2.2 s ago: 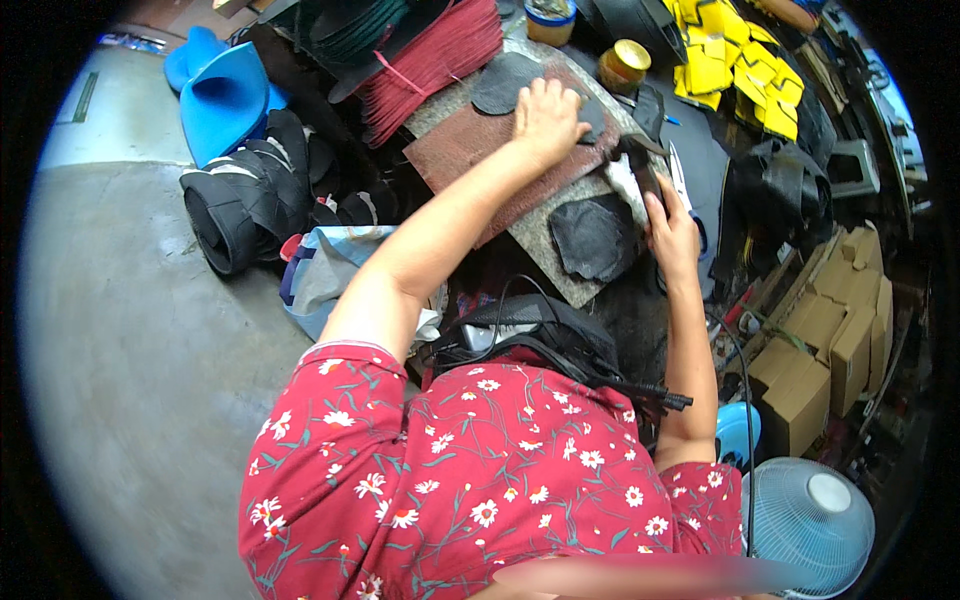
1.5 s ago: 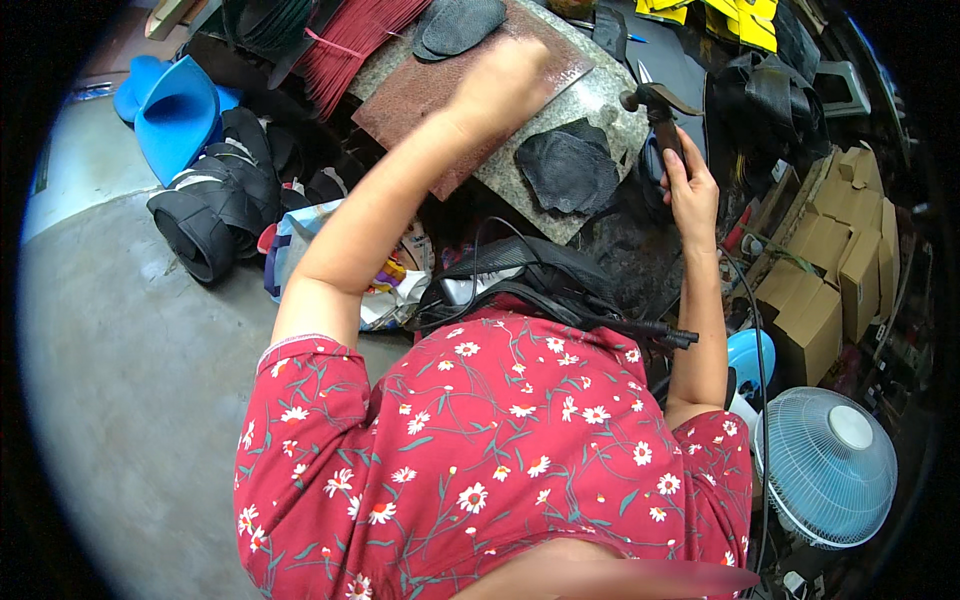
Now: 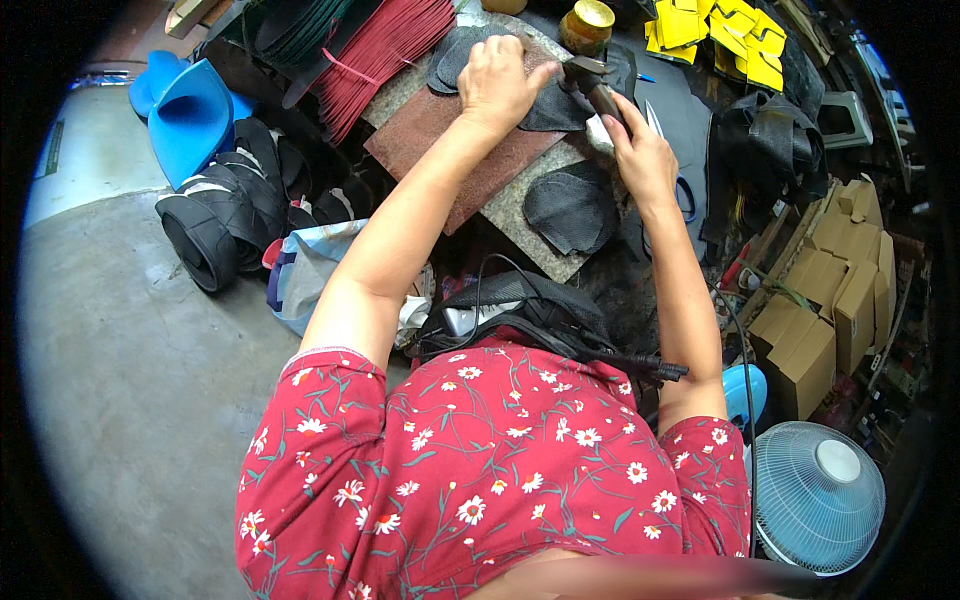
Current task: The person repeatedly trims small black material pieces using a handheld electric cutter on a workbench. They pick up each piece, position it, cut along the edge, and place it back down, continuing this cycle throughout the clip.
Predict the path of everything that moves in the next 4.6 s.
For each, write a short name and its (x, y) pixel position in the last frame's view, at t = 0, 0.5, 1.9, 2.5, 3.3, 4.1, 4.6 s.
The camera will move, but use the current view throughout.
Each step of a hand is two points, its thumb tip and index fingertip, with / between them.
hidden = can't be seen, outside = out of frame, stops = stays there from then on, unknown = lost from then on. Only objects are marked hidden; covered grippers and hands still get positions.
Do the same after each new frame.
claw hammer with wooden handle: (598, 93) (611, 129) (606, 106) (607, 106) (636, 70) (611, 109) (631, 90)
small metal hole punch: (531, 63) (523, 57) (531, 56) (528, 57) (573, 60) (531, 54) (563, 50)
left hand: (541, 62)/(515, 54) (543, 62)/(540, 59) (545, 55)/(536, 57) (547, 58)/(543, 55) (576, 71)/(567, 62) (552, 54)/(546, 56) (568, 64)/(557, 60)
right hand: (606, 120)/(615, 97) (616, 157)/(627, 130) (610, 135)/(621, 111) (611, 134)/(622, 112) (635, 104)/(649, 75) (614, 138)/(626, 117) (628, 111)/(638, 93)

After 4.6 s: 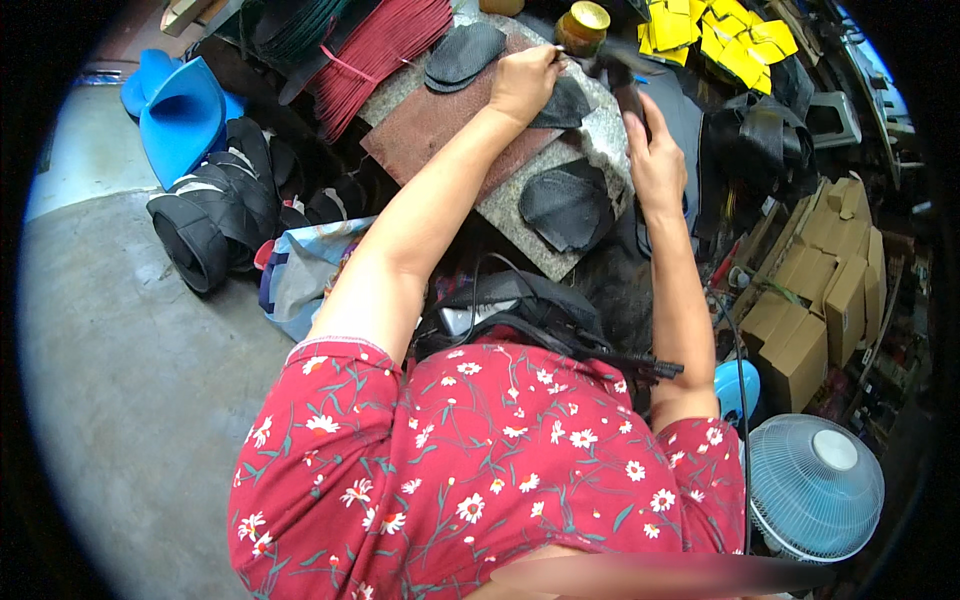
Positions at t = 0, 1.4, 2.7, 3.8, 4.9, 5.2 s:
claw hammer with wooden handle: (626, 90) (608, 113) (605, 110) (614, 125) stops
small metal hole punch: (558, 51) (540, 66) (521, 53) (506, 40) (559, 56) (537, 71)
black leather piece: (561, 102) (555, 102) (551, 100) (550, 98) (562, 87) (562, 82)
left hand: (563, 64)/(553, 60) (551, 71)/(542, 69) (540, 56)/(539, 60) (522, 35)/(526, 40) (568, 70)/(563, 62) (555, 80)/(550, 78)
right hand: (623, 111)/(632, 93) (612, 138)/(622, 117) (606, 135)/(617, 113) (617, 153)/(629, 133) stops

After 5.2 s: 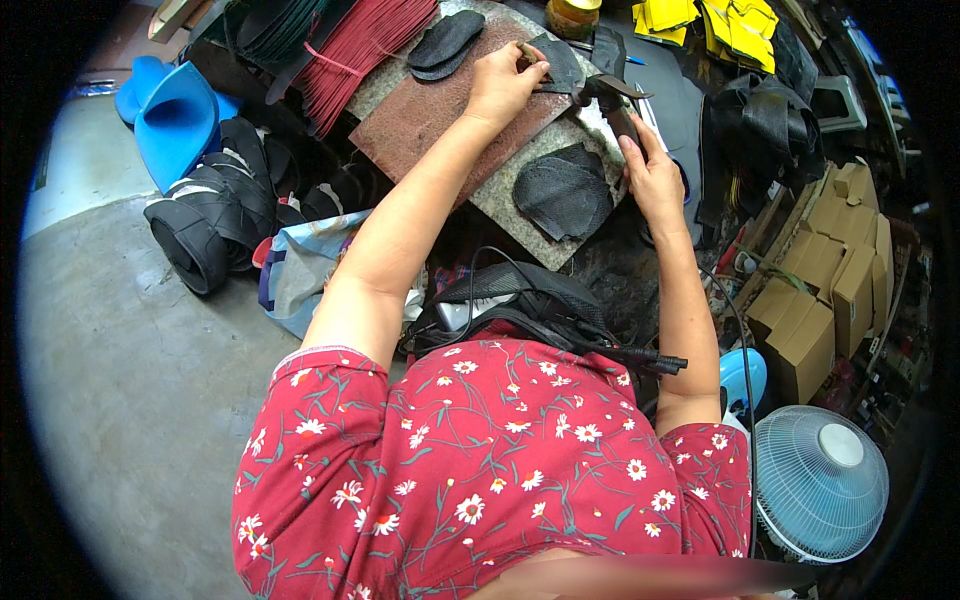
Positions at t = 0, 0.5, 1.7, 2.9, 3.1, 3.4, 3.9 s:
claw hammer with wooden handle: (617, 109) (616, 105) (609, 99) (611, 100) (611, 100) (658, 88) (658, 89)
small metal hole punch: (528, 55) (540, 58) (549, 56) (530, 53) (541, 54) (541, 54) (569, 57)
black leather piece: (555, 66) (561, 67) (560, 64) (558, 64) (562, 65) (562, 65) (541, 51)
left hand: (547, 65)/(542, 62) (551, 68)/(546, 62) (555, 68)/(549, 63) (550, 58)/(548, 58) (558, 64)/(554, 62) (559, 63)/(555, 61) (573, 71)/(566, 64)
right hand: (622, 136)/(629, 118) (625, 131)/(632, 114) (617, 127)/(628, 106) (618, 130)/(629, 110) (619, 131)/(629, 111) (660, 116)/(670, 95) (658, 116)/(670, 91)

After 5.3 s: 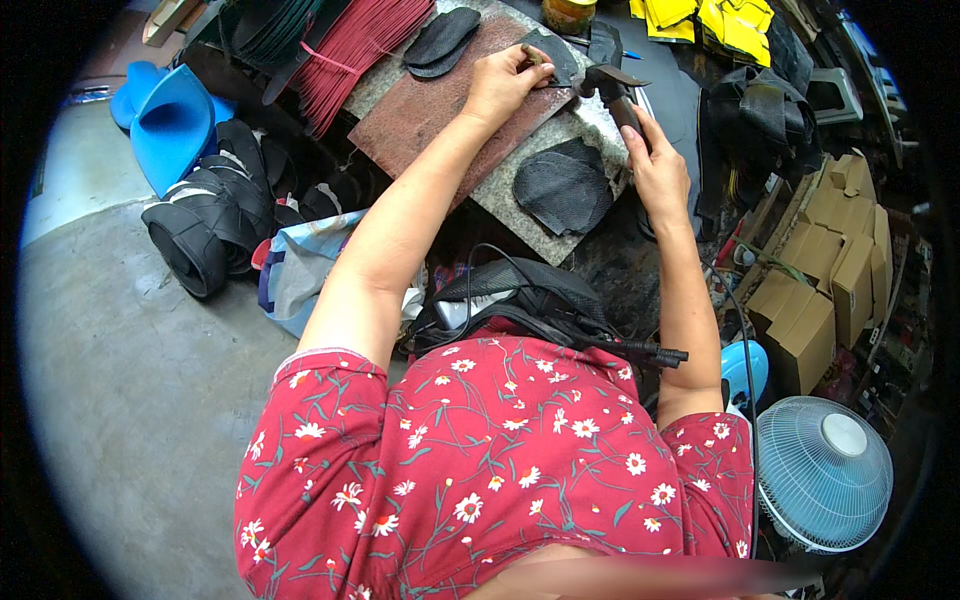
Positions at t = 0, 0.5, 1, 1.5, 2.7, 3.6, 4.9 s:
claw hammer with wooden handle: (617, 99) (670, 80) (623, 96) (610, 106) (658, 96) (612, 107) hidden
small metal hole punch: (531, 58) (535, 54) (520, 45) (527, 58) (549, 60) hidden (497, 84)
black leather piece: (552, 58) (555, 59) (551, 62) (549, 59) (549, 49) (541, 61) (566, 85)
left hand: (550, 67)/(548, 65) (550, 65)/(548, 65) (538, 52)/(540, 52) (544, 69)/(540, 67) (565, 70)/(559, 65) (519, 49)/(501, 50) (544, 103)/(530, 94)
right hand: (624, 125)/(633, 109) (673, 112)/(681, 82) (632, 123)/(641, 100) (618, 134)/(627, 113) (656, 129)/(668, 101) (619, 138)/(629, 114) (602, 116)/(592, 126)

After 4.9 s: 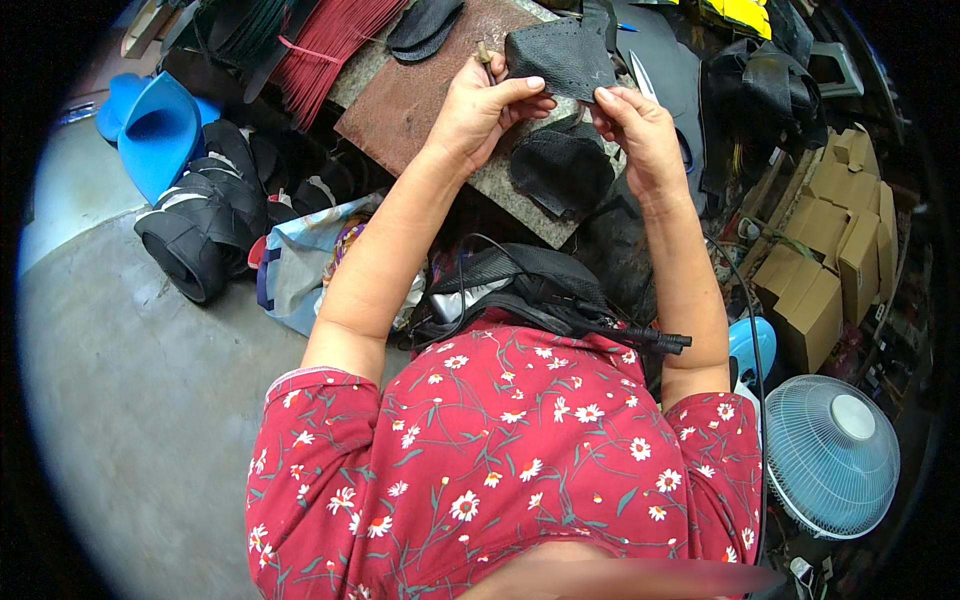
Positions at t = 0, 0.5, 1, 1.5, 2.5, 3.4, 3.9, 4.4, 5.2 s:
small metal hole punch: (486, 63) (458, 73) (466, 84) (472, 94) (484, 34) (576, 119) (570, 127) hidden hidden
black leather piece: (559, 60) (536, 91) (446, 139) (399, 119) (433, 130) stops
black leather piece: (562, 172) (562, 172) (558, 168) (554, 166) (528, 37) (532, 49) (532, 49) (531, 49) (550, 36)
left hand: (536, 80)/(521, 71) (503, 91)/(475, 78) (417, 117)/(388, 96) (489, 128)/(467, 105) (513, 54)/(495, 42) (569, 131)/(564, 116) (558, 143)/(559, 133) (486, 49)/(471, 35) (516, 18)/(476, 23)
right hand: (599, 91)/(589, 102) (587, 113)/(575, 121) (584, 175)/(598, 143) (584, 167)/(585, 146) (631, 110)/(640, 108) (581, 130)/(571, 127) (582, 146)/(570, 138) (563, 73)/(581, 66) (631, 136)/(648, 119)

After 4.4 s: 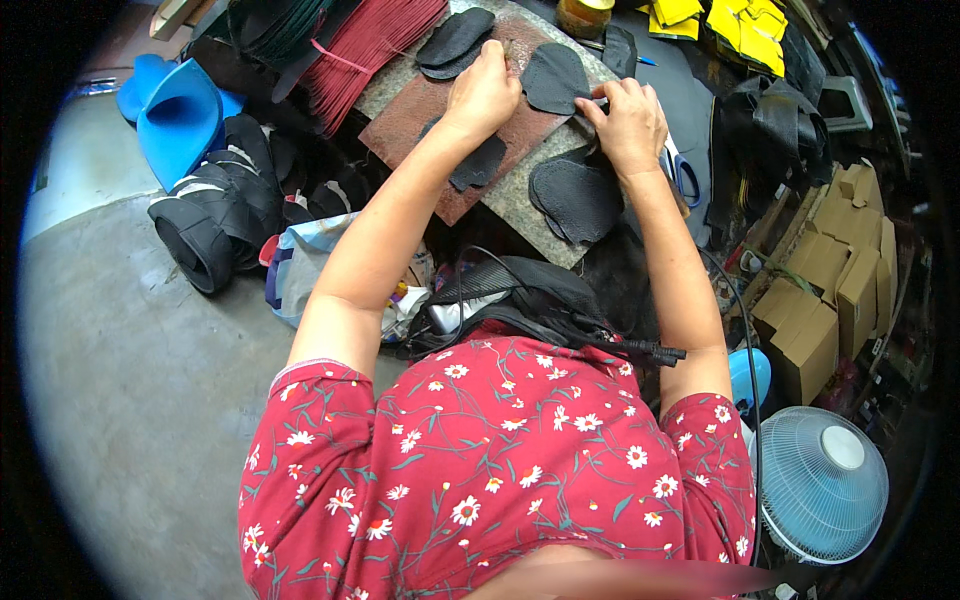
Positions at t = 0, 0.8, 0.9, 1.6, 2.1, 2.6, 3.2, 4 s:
claw hammer with wooden handle: (635, 144) (634, 139) (648, 131) (617, 109) (682, 91) (613, 110) (622, 108) (613, 107)
small metal hole punch: hidden hidden hidden (540, 57) (587, 69) (529, 46) (557, 61) (517, 43)
black leather piece: (555, 78) (574, 67) (573, 68) (575, 66) (585, 70) (574, 65) (580, 66) (569, 66)
left hand: (511, 73)/(498, 58) (543, 46)/(503, 47) (535, 40)/(509, 46) (558, 66)/(558, 62) (584, 78)/(582, 69) (545, 47)/(548, 48) (569, 74)/(564, 67) (533, 42)/(536, 45)
right hand: (583, 102)/(600, 97) (643, 168)/(660, 152) (650, 161)/(665, 147) (625, 139)/(635, 121) (664, 127)/(685, 91) (618, 139)/(629, 115) (627, 133)/(636, 112) (617, 137)/(630, 112)

